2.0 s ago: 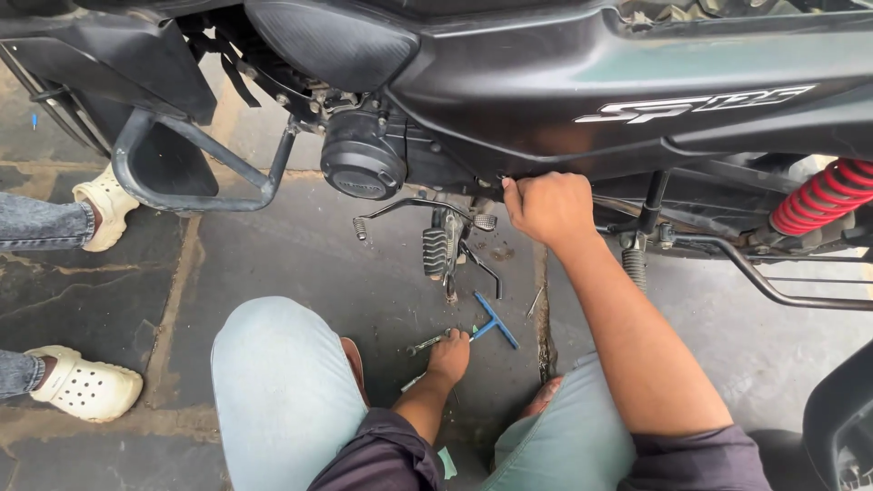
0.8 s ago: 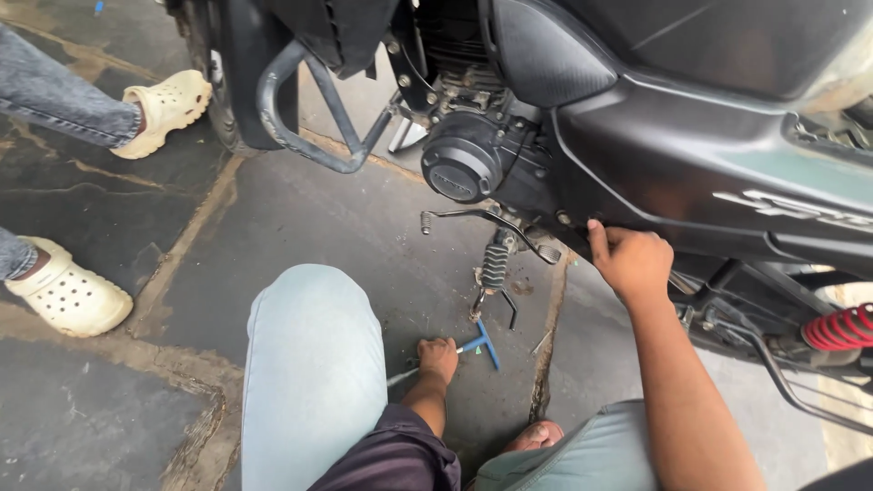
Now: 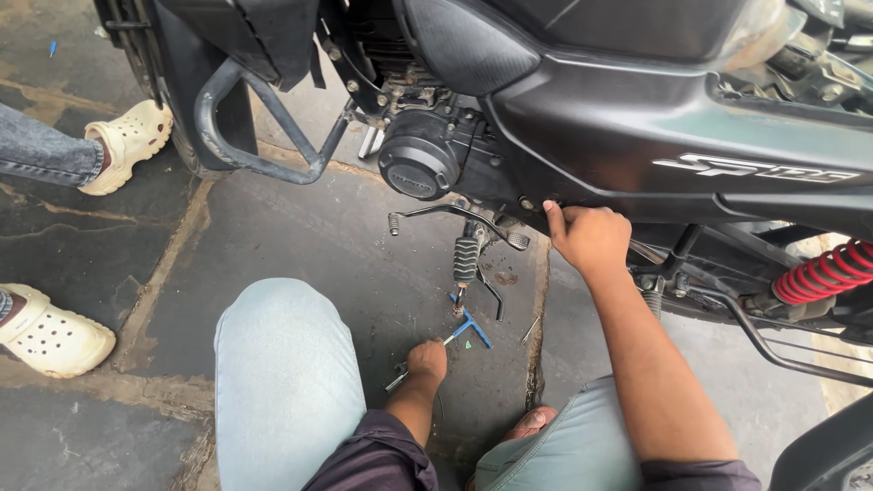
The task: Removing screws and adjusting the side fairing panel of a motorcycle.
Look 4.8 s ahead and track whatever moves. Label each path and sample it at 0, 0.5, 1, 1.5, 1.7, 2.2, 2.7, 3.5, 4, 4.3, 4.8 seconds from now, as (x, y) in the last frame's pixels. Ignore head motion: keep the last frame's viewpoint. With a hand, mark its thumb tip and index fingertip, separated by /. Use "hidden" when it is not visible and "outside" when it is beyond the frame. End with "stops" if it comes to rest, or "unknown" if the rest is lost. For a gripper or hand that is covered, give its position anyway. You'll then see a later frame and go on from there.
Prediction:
blue T-handle socket wrench: (439, 345) (497, 323) (549, 284) (605, 332) (590, 328) (595, 335) (594, 333) (620, 337) (604, 332) stops
left hand: (437, 347)/(437, 346) (500, 334)/(495, 324) (546, 286)/(546, 274) (560, 267)/(574, 233) (546, 234)/(544, 211) (557, 248)/(550, 244) (583, 270)/(581, 263) (626, 283)/(617, 302) (613, 280)/(610, 299) (621, 289)/(612, 308) (615, 285)/(608, 304)
right hand: (548, 204)/(567, 228) (542, 245)/(549, 242) (554, 324)/(546, 311) (597, 352)/(580, 339) (591, 350)/(568, 337) (596, 353)/(573, 340) (591, 352)/(576, 341) (734, 398)/(635, 342) (555, 369)/(584, 376) (584, 360)/(597, 346) (589, 411)/(601, 367)

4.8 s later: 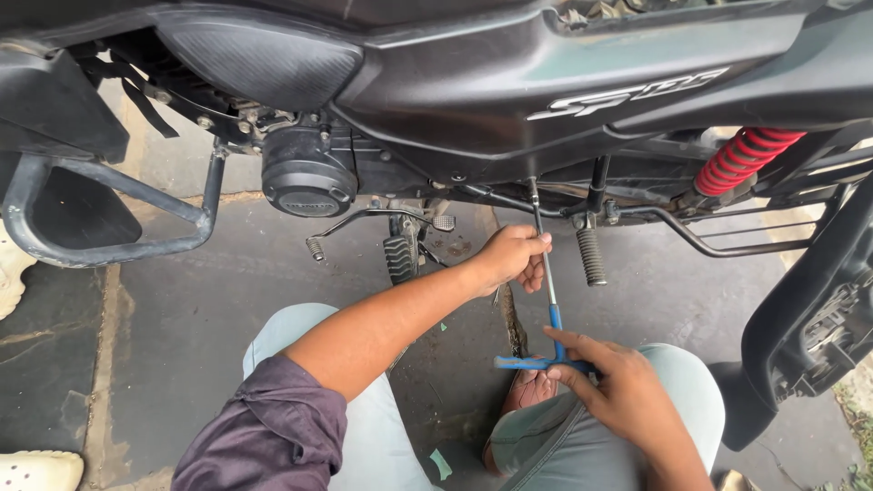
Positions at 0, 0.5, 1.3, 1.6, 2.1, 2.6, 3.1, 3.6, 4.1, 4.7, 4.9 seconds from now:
left hand: (547, 235)/(547, 254) (554, 246)/(545, 266) (551, 241)/(551, 262) (550, 239)/(551, 259) (564, 247)/(554, 262) (553, 246)/(551, 262) (557, 238)/(550, 256) (557, 232)/(549, 251) (562, 250)/(552, 251) (570, 267)/(558, 279) (566, 266)/(555, 265)
right hand: (547, 374)/(548, 327) (571, 363)/(595, 320) (576, 343)/(584, 311) (565, 359)/(560, 310) (567, 363)/(561, 298) (591, 333)/(588, 304) (580, 364)/(578, 345) (608, 364)/(608, 336) (583, 373)/(602, 353) (575, 348)/(569, 318) (566, 347)/(563, 287)

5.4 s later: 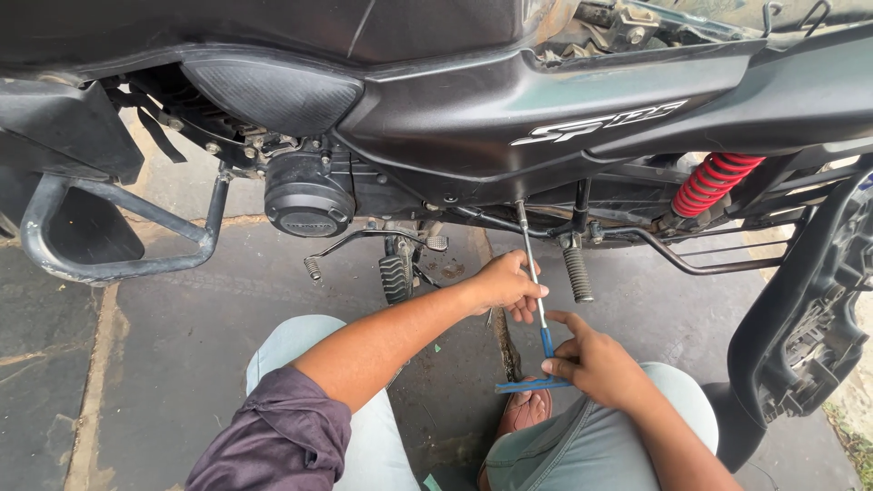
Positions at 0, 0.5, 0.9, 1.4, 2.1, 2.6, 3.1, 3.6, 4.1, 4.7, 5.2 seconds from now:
left hand: (544, 289)/(536, 273) (539, 283)/(535, 268) (543, 271)/(543, 257) (541, 264)/(542, 248) (542, 261)/(540, 241) (542, 260)/(538, 236) (541, 258)/(536, 232) (542, 256)/(537, 232) (542, 262)/(536, 238) (540, 257)/(527, 232) (538, 256)/(526, 230)
right hand: (545, 366)/(551, 315) (542, 354)/(531, 349) (533, 342)/(540, 346) (541, 337)/(543, 342) (542, 323)/(547, 341) (549, 336)/(537, 332) (551, 337)/(534, 329) (540, 329)/(550, 335) (544, 328)/(533, 317) (544, 329)/(539, 300) (549, 325)/(536, 294)

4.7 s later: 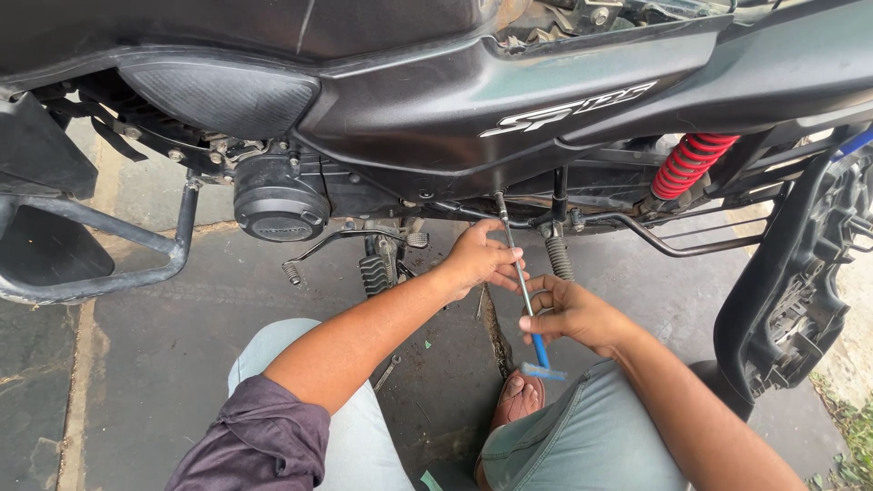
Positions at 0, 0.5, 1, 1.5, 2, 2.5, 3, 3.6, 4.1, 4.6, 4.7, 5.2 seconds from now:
left hand: (517, 249)/(503, 224) (515, 249)/(503, 223) (516, 250)/(502, 223) (515, 251)/(499, 219) (523, 254)/(524, 268) (528, 251)/(518, 270) (521, 247)/(514, 264) (518, 243)/(513, 259) (520, 247)/(514, 258) (542, 307)/(533, 328) (542, 314)/(529, 339) (518, 273)/(518, 282)
right hand: (524, 324)/(519, 294) (529, 319)/(516, 288) (519, 335)/(521, 297) (531, 327)/(525, 289) (532, 321)/(518, 281) (523, 321)/(525, 287) (519, 328)/(524, 284) (533, 326)/(519, 284) (522, 333)/(526, 288) (529, 325)/(522, 284) (530, 326)/(524, 281) (533, 320)/(527, 274)

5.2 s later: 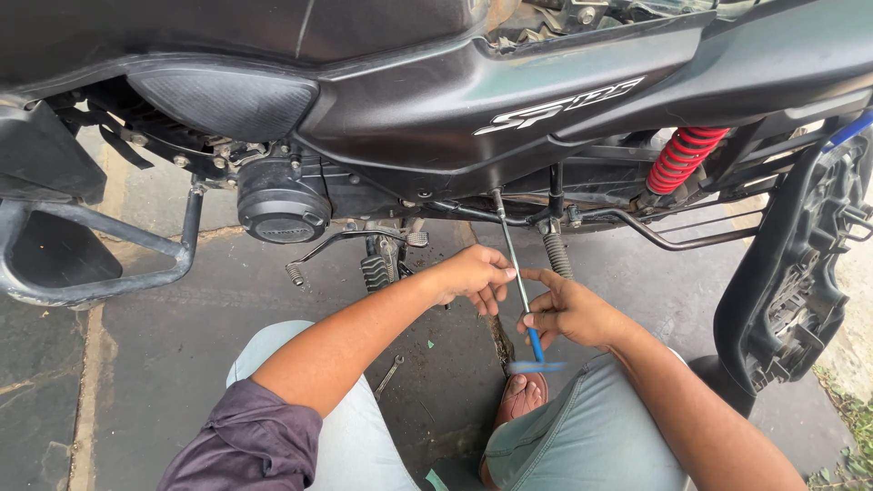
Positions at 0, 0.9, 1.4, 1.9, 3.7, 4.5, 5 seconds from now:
left hand: (515, 273)/(515, 282) (543, 331)/(530, 343) (546, 339)/(535, 340) (542, 347)/(532, 353) unknown

